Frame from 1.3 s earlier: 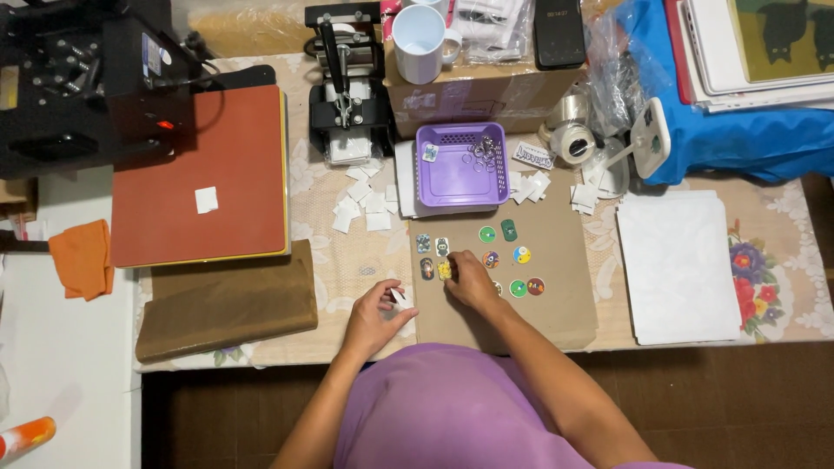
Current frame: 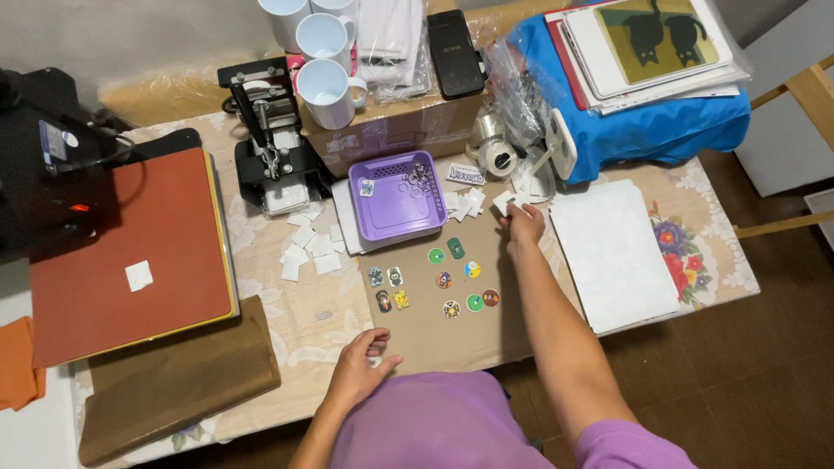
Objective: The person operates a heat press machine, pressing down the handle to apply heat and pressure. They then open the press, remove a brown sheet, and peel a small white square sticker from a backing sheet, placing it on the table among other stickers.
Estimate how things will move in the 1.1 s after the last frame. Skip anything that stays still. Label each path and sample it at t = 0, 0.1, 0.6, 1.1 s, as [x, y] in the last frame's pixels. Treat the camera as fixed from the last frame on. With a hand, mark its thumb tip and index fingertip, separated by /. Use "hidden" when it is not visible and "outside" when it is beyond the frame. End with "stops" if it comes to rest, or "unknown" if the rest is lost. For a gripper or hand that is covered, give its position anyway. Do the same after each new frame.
left hand: [401, 358]/[390, 335] [400, 359]/[389, 338] [364, 339]/[354, 333] [175, 308]/[167, 309]
right hand: [509, 207]/[523, 205] [526, 208]/[539, 212] [403, 313]/[402, 307] [367, 393]/[366, 379]

